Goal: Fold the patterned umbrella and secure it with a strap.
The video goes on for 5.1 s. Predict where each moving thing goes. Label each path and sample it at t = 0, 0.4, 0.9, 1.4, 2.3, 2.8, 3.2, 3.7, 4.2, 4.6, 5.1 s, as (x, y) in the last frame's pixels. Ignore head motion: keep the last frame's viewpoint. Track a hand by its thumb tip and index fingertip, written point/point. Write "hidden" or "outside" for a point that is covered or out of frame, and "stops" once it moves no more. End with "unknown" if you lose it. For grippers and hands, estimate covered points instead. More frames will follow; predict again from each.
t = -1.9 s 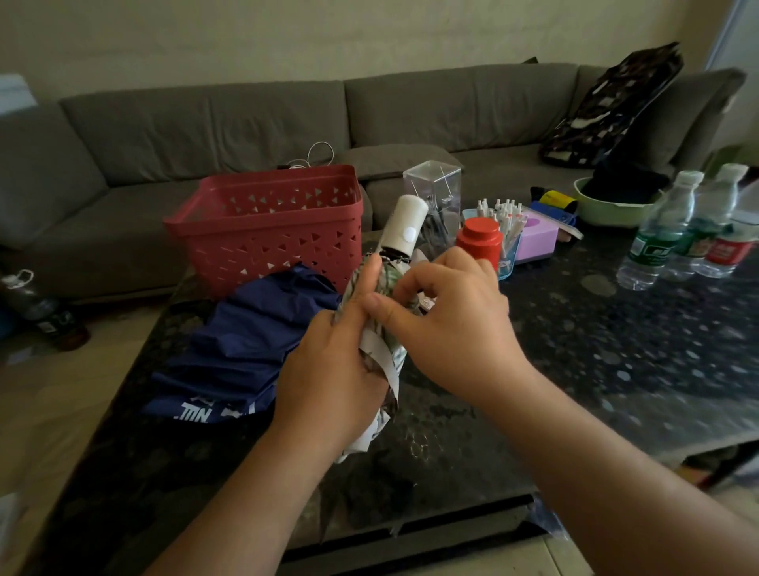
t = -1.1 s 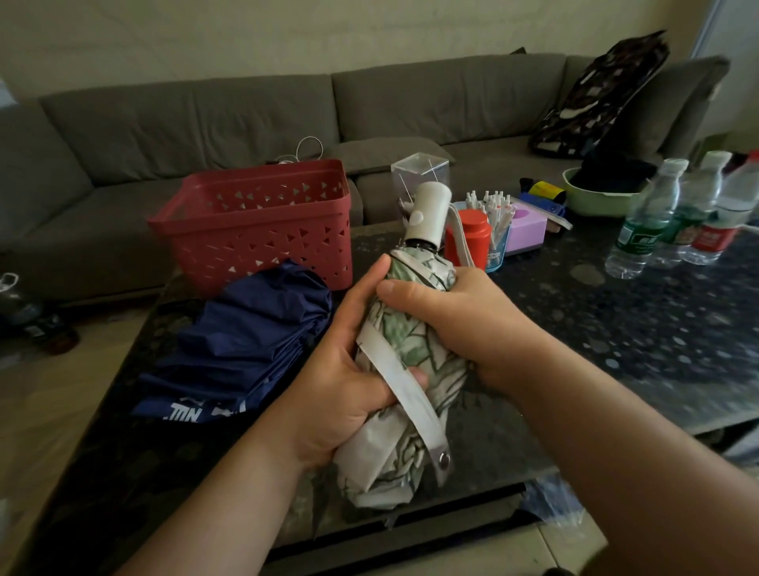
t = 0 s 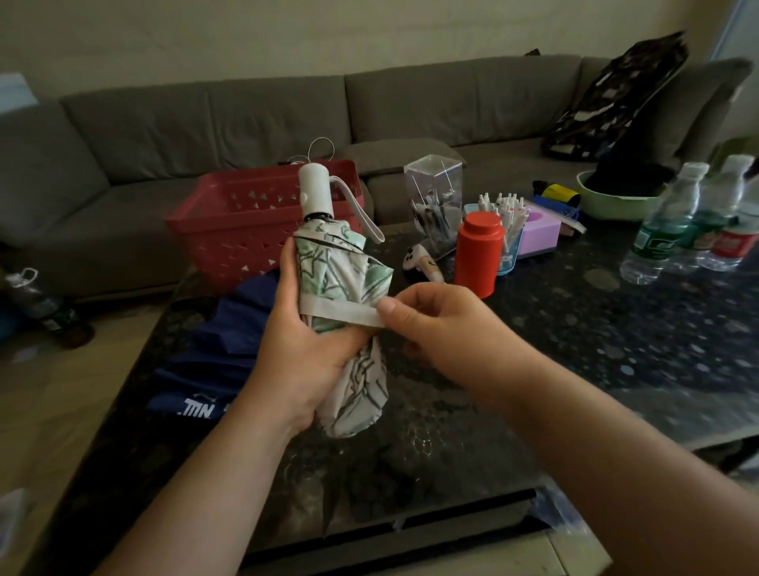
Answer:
white and green patterned umbrella: (339, 303) (319, 301) (329, 299) (337, 286) (361, 304) (393, 318) (390, 321) (365, 309) (368, 298) (360, 298) (374, 314)
left hand: (386, 314)/(300, 230) (358, 319)/(289, 233) (370, 309)/(282, 231) (371, 304)/(326, 220) (391, 308)/(371, 246) (408, 326)/(409, 279) (410, 333)/(355, 237) (374, 326)/(322, 227) (382, 318)/(313, 225) (378, 312)/(300, 223) (402, 326)/(336, 231)
right hand: (379, 302)/(383, 322) (406, 293)/(404, 292) (400, 293)/(390, 307) (407, 278)/(398, 298) (376, 297)/(360, 304) (382, 297)/(385, 315) (364, 303)/(368, 291) (416, 286)/(403, 284) (398, 285)/(409, 294) (410, 270)/(418, 286) (402, 273)/(401, 266)

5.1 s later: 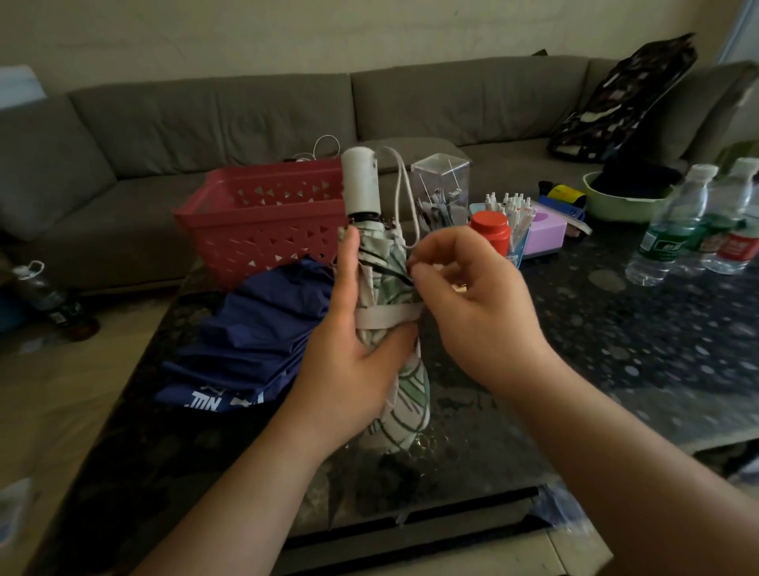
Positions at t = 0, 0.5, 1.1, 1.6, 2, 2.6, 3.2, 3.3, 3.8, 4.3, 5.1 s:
white and green patterned umbrella: (384, 309) (391, 322) (383, 321) (377, 311) (391, 316) (321, 310) (318, 308) (317, 306) (340, 303) (352, 293) (334, 295)
left hand: (411, 322)/(349, 226) (428, 351)/(362, 243) (416, 346)/(352, 235) (419, 334)/(356, 231) (444, 347)/(361, 242) (351, 291)/(253, 266) (352, 298)/(248, 270) (348, 294)/(249, 267) (380, 306)/(308, 234) (358, 282)/(340, 229) (343, 262)/(309, 219)
right hand: (413, 269)/(412, 262) (388, 288)/(406, 291) (389, 268)/(396, 272) (382, 284)/(388, 287) (385, 268)/(390, 284) (362, 364)/(375, 337) (374, 339)/(371, 340) (378, 329)/(373, 335) (377, 277)/(379, 279) (328, 342)/(377, 333) (336, 350)/(350, 338)

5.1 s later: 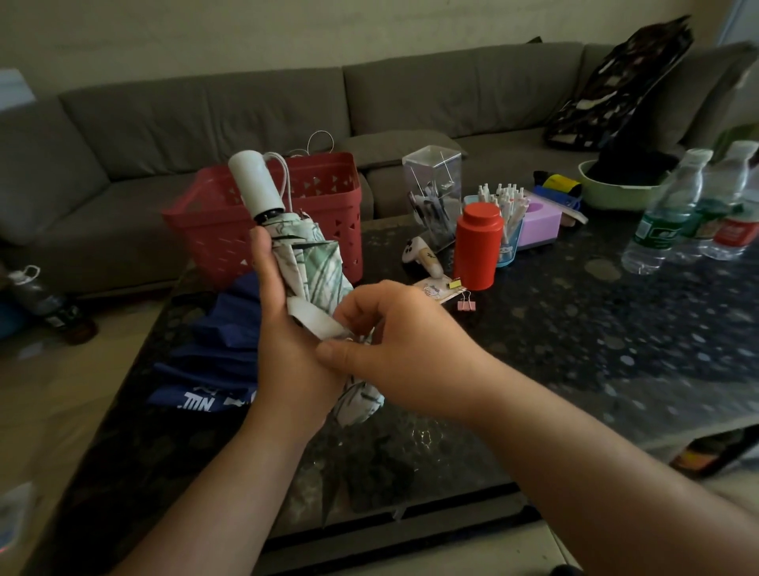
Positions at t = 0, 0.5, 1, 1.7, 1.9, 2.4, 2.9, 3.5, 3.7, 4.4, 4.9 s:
white and green patterned umbrella: (315, 292) (334, 298) (353, 292) (358, 307) (379, 299) (349, 279) (351, 274) (358, 254) (363, 255) (365, 265) (380, 292)
left hand: (316, 259)/(291, 215) (367, 319)/(289, 222) (378, 312)/(306, 205) (364, 280)/(387, 260) (375, 273)/(334, 193) (377, 309)/(342, 208) (378, 310)/(341, 219) (394, 300)/(306, 190) (387, 311)/(325, 193) (397, 308)/(343, 215) (394, 324)/(353, 209)
right hand: (319, 348)/(333, 335) (386, 267)/(387, 276) (408, 253)/(408, 262) (377, 280)/(390, 291) (382, 268)/(396, 282) (367, 310)/(399, 313) (380, 273)/(419, 303) (404, 275)/(429, 270) (401, 283)/(420, 275) (395, 280)/(394, 278) (403, 294)/(382, 262)

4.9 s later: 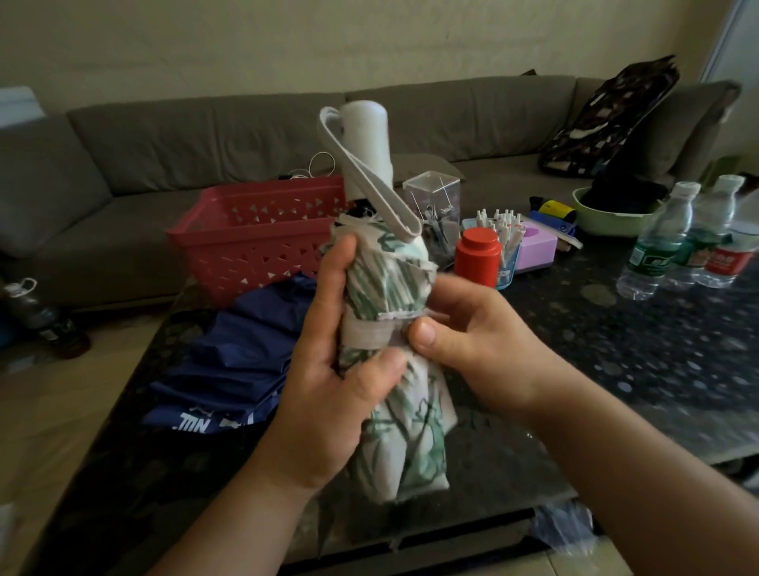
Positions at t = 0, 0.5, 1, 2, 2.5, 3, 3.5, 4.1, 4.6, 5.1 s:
white and green patterned umbrella: (385, 321) (394, 334) (332, 332) (291, 312) (300, 309) (296, 313) (289, 288) (277, 308) (292, 313) (288, 323)
left hand: (399, 353)/(363, 243) (413, 347)/(375, 246) (322, 303)/(249, 282) (283, 273)/(232, 259) (292, 276)/(242, 260) (282, 279)/(225, 266) (307, 280)/(223, 242) (279, 281)/(197, 271) (287, 276)/(215, 264) (294, 291)/(209, 291)
right hand: (408, 324)/(386, 289) (406, 326)/(388, 321) (382, 355)/(373, 315) (393, 320)/(395, 337) (380, 348)/(380, 352) (380, 340)/(374, 325) (359, 353)/(365, 366) (341, 380)/(379, 390) (374, 357)/(377, 373) (339, 384)/(385, 377)

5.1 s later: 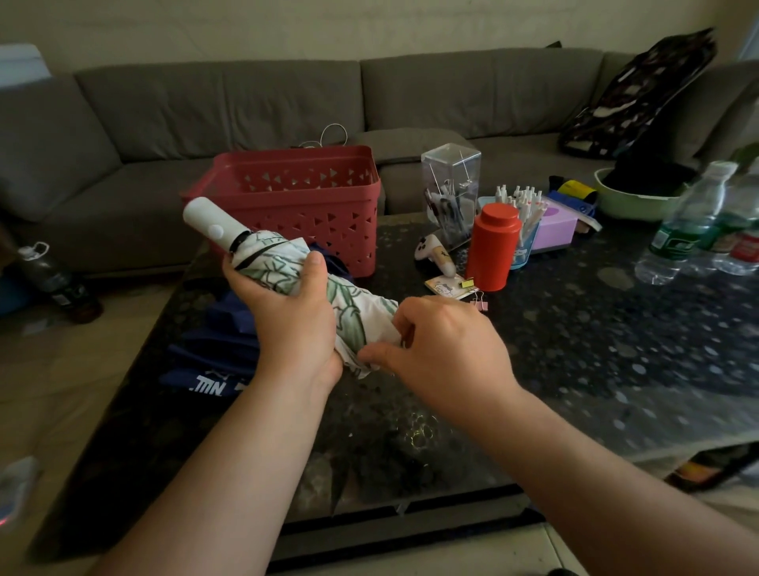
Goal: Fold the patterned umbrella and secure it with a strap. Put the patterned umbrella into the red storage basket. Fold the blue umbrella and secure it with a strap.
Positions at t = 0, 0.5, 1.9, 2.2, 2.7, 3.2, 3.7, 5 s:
white and green patterned umbrella: (308, 287) (338, 297) (340, 275) (344, 269) (318, 280) (328, 281) (339, 229) hidden
navy blue umbrella: (221, 344) (221, 344) (221, 344) (221, 344) (221, 344) (221, 344) (221, 344) (260, 308)
left hand: (314, 256)/(228, 254) (341, 265)/(265, 235) (368, 270)/(286, 221) (379, 264)/(320, 226) (345, 251)/(296, 217) (353, 269)/(309, 196) (193, 154)/(202, 133) (273, 315)/(267, 298)
right hand: (359, 349)/(404, 345) (401, 301)/(410, 307) (352, 374)/(362, 356) (364, 368)/(367, 351) (342, 383)/(349, 333) (334, 383)/(342, 326) (381, 293)/(384, 232) (287, 309)/(311, 278)

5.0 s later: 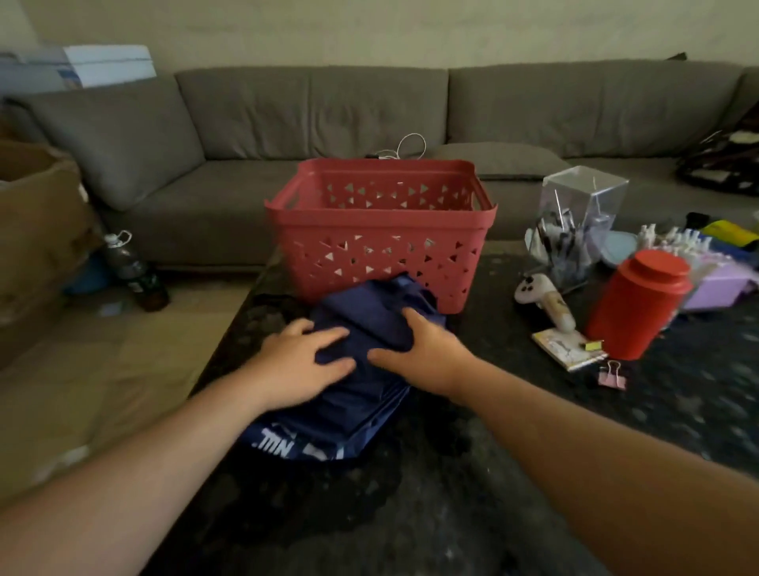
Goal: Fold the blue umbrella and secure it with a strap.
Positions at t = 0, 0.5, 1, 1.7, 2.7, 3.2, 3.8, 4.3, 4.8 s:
navy blue umbrella: (350, 362) (346, 388) (659, 342) (572, 392) (540, 420) (539, 415) (504, 368) (573, 406) (599, 425)
left hand: (355, 361)/(345, 333) (309, 352)/(320, 331) (311, 293)/(330, 276) (252, 286)/(268, 251) (452, 336)/(385, 313) (393, 345)/(443, 351) (421, 359)/(434, 340) (335, 280)/(364, 256) (360, 294)/(353, 245)
right hand: (373, 356)/(399, 317) (380, 374)/(391, 371) (679, 347)/(534, 335) (614, 387)/(621, 343) (716, 333)/(721, 297) (644, 372)/(631, 351) (513, 456)/(488, 498) (615, 415)/(678, 375) (631, 430)/(704, 313)

